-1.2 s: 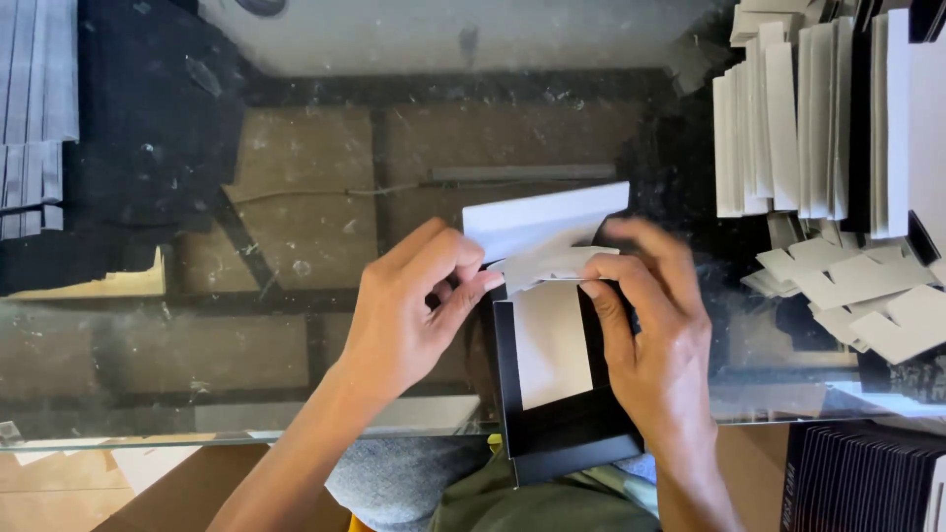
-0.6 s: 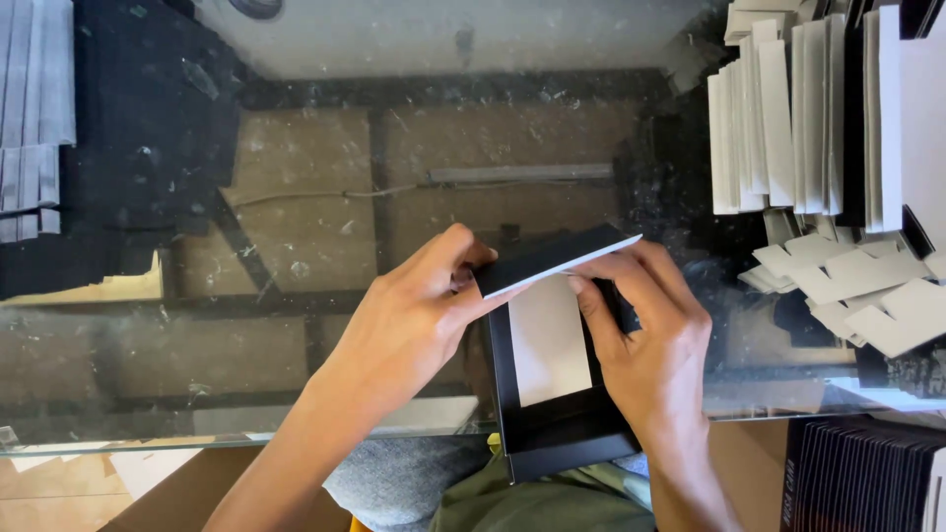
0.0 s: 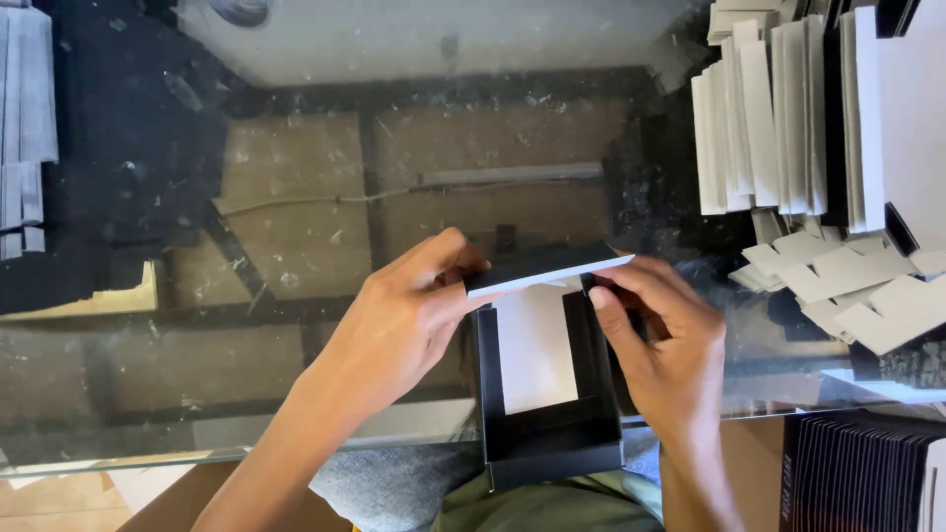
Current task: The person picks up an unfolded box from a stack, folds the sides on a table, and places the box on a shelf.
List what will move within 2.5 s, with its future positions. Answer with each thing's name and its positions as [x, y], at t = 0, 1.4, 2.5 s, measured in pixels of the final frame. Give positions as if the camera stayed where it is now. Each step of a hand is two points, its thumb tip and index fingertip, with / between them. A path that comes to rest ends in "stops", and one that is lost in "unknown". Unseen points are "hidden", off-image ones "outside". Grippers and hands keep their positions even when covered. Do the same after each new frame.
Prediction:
black cardboard box with white interior: [547, 364] [563, 374] [555, 386]
left hand: [475, 285]/[493, 289] [496, 323]/[506, 303] [501, 330]/[536, 312]
right hand: [599, 293]/[597, 273] [596, 310]/[586, 277] [595, 352]/[623, 300]

